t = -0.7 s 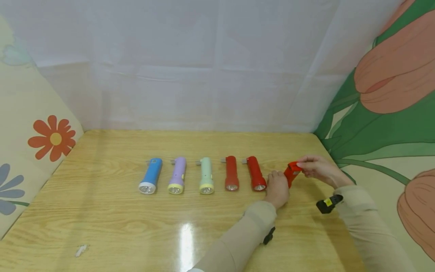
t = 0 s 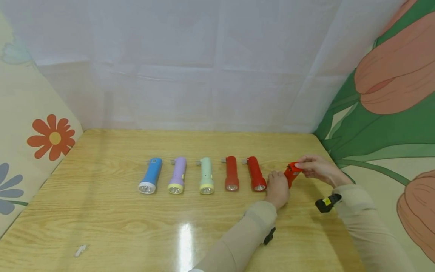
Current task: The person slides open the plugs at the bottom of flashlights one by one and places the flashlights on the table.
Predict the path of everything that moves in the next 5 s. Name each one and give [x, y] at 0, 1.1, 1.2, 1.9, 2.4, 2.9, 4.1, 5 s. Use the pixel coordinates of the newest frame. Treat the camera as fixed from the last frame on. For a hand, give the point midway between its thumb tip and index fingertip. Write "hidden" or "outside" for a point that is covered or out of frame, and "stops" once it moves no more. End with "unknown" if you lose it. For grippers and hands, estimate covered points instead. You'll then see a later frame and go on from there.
red flashlight: [291, 175] [291, 174] [291, 174] [291, 174] [292, 173] [290, 173] [283, 168] [278, 169]
right hand: [300, 165] [298, 165] [299, 164] [302, 166] [301, 164] [300, 159] [291, 153] [281, 156]

